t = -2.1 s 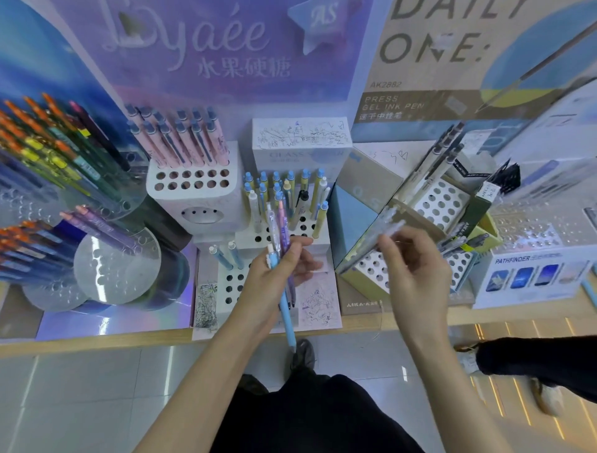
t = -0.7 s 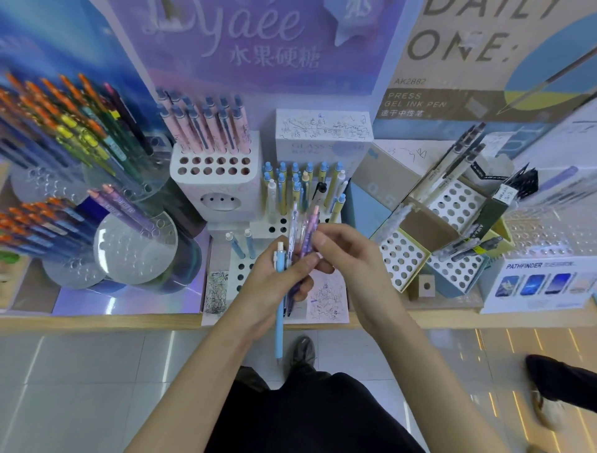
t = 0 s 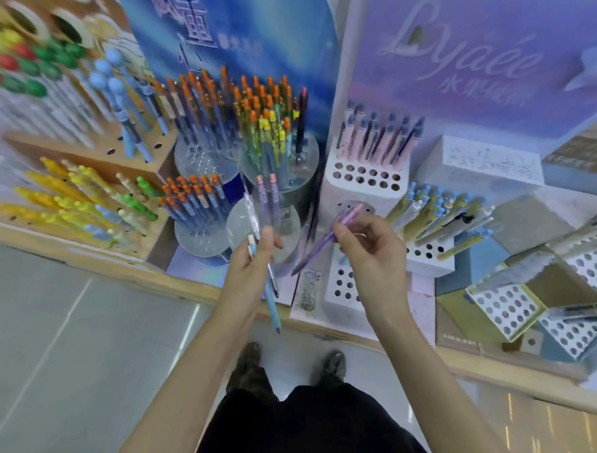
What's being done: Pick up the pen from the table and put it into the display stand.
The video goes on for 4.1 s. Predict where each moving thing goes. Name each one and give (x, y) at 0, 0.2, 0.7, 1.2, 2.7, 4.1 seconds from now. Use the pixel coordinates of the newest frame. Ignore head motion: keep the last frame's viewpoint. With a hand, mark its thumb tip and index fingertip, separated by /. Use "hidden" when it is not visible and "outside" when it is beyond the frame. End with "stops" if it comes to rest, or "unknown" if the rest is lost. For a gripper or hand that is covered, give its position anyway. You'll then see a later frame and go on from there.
purple pen: (326, 240) (290, 218) (283, 199) (280, 207) (284, 199) (284, 199)
light blue pen: (267, 288) (209, 281) (185, 259) (187, 260) (151, 282) (386, 258)
clear white gel pen: (258, 238) (209, 232) (192, 219) (204, 221) (192, 253) (425, 263)
left hand: (268, 228)/(283, 249) (223, 217)/(235, 238) (212, 203)/(209, 228) (219, 214)/(225, 230) (145, 206)/(177, 237) (340, 312)/(348, 281)
right hand: (337, 226)/(338, 227) (297, 211)/(300, 208) (292, 194)/(295, 190) (286, 204)/(289, 199) (174, 240)/(173, 236) (405, 251)/(413, 259)

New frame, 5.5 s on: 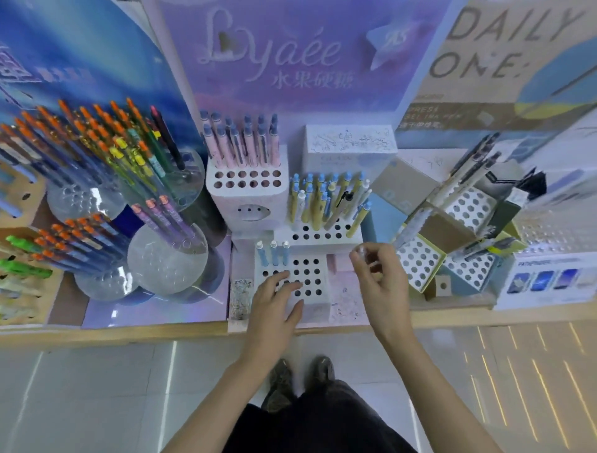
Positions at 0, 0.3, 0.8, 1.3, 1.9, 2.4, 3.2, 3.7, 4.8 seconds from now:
clear white gel pen: (362, 252) (460, 262) (446, 244) (431, 247) (436, 244) (436, 244) hidden hidden hidden
blue pen: hidden hidden hidden hidden hidden hidden outside outside (568, 184)
left hand: (299, 300)/(300, 283) (365, 290)/(361, 272) (413, 276)/(378, 248) (413, 277)/(379, 248) (400, 276)/(373, 260) (510, 341)/(522, 339) outside outside (556, 198)/(544, 198)
right hand: (353, 254)/(352, 256) (463, 243)/(466, 244) (444, 231)/(445, 228) (420, 237)/(423, 237) (422, 253)/(426, 234) (590, 350)/(593, 351) outside outside outside

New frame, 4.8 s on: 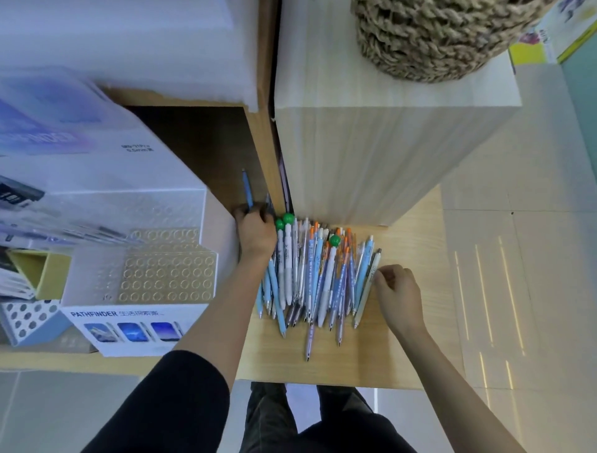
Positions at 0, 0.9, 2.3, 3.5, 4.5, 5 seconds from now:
bunch of assorted pens: (312, 271) (312, 271) (285, 281) (300, 293) outside outside
white pen with green ball top: (328, 276) (328, 276) (332, 276) (331, 280) outside outside
white pen with green ball top: (281, 262) (281, 262) (263, 255) (290, 280) outside outside
left hand: (263, 212)/(265, 208) (297, 266)/(244, 253) (274, 266)/(273, 269) (323, 283)/(316, 273) outside outside
right hand: (378, 271)/(375, 268) (356, 264)/(390, 253) (322, 252)/(349, 236) (315, 241)/(307, 235) outside outside

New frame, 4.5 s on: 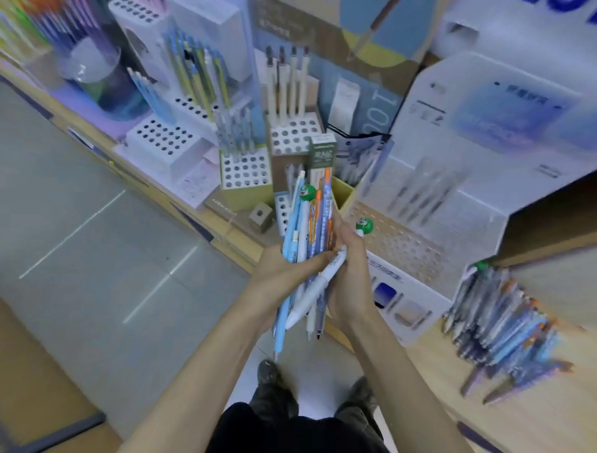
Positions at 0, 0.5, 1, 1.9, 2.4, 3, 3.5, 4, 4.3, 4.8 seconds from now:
bunch of assorted pens: (306, 252) (210, 182) (110, 103) outside outside outside outside outside outside outside
white pen with green ball top: (326, 276) (233, 194) (144, 112) outside outside outside outside outside outside outside
white pen with green ball top: (303, 238) (203, 171) (100, 94) outside outside outside outside outside outside outside
blue pen with orange top: (323, 285) (234, 199) (132, 116) outside outside outside outside outside outside outside
left hand: (342, 256)/(335, 249) (231, 174)/(228, 163) (131, 99)/(125, 92) outside outside outside outside outside outside outside
right hand: (330, 220)/(312, 210) (227, 142)/(220, 125) (120, 68)/(111, 69) outside outside outside outside outside outside outside

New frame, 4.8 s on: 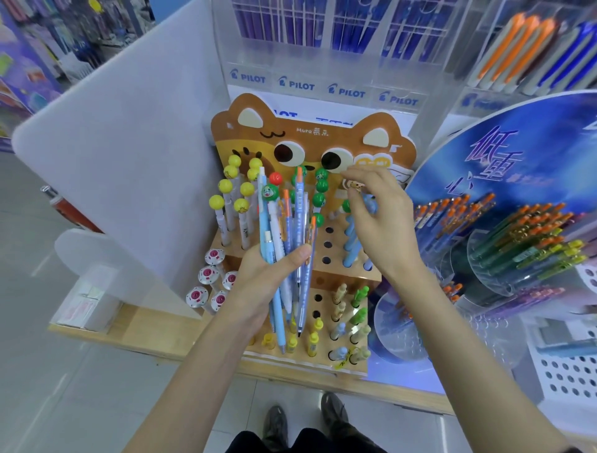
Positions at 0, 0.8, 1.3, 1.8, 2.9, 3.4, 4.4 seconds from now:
bunch of assorted pens: (285, 254) (286, 282) (287, 298) (289, 295) (278, 294) (284, 290) (286, 284)
white pen with green ball top: (278, 248) (285, 257) (301, 239) (366, 179) (338, 210) (351, 198) (337, 209)
blue pen with orange top: (307, 276) (307, 310) (305, 330) (306, 323) (296, 320) (303, 316) (304, 310)
left hand: (311, 250)/(309, 240) (324, 282)/(309, 274) (321, 303)/(304, 296) (315, 293)/(311, 284) (301, 290)/(304, 277) (307, 286)/(309, 273) (308, 279)/(311, 271)
right hand: (354, 188)/(341, 174) (278, 207)/(285, 204) (313, 178)/(316, 177) (396, 138)/(411, 138) (338, 200)/(349, 193) (351, 198)/(354, 185) (354, 189)/(347, 175)

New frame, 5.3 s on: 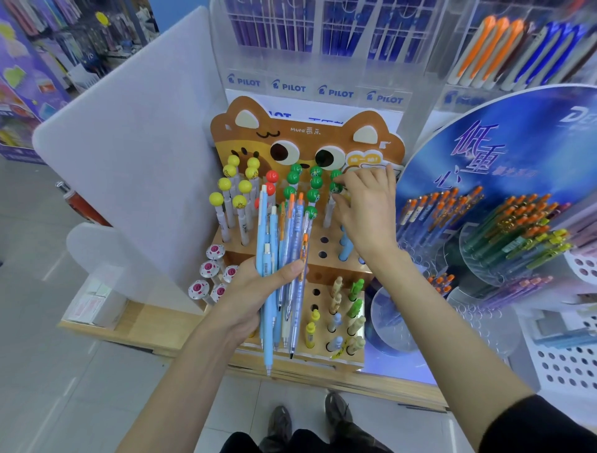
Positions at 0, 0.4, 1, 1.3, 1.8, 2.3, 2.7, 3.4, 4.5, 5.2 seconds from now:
bunch of assorted pens: (280, 273) (280, 270) (316, 284) (374, 307) (424, 335) (389, 340) (389, 343) (382, 350) (380, 352) (375, 345)
blue pen with orange top: (298, 297) (299, 294) (333, 313) (392, 336) (482, 322) (451, 312) (453, 317) (445, 327) (436, 317) (414, 313)
left hand: (302, 266)/(304, 258) (302, 263)/(304, 256) (339, 285)/(342, 268) (403, 308)/(400, 291) (450, 331)/(438, 321) (408, 328)/(404, 321) (412, 333)/(404, 324) (406, 337)/(400, 332) (408, 344)/(397, 333) (399, 333)/(395, 328)
right hand: (342, 195)/(341, 185) (344, 198)/(344, 167) (362, 244)/(354, 255) (397, 282)/(401, 290) (503, 293)/(495, 299) (469, 300)/(473, 291) (476, 305)/(472, 298) (464, 323)/(456, 315) (440, 318)/(436, 303) (427, 322)/(423, 295)

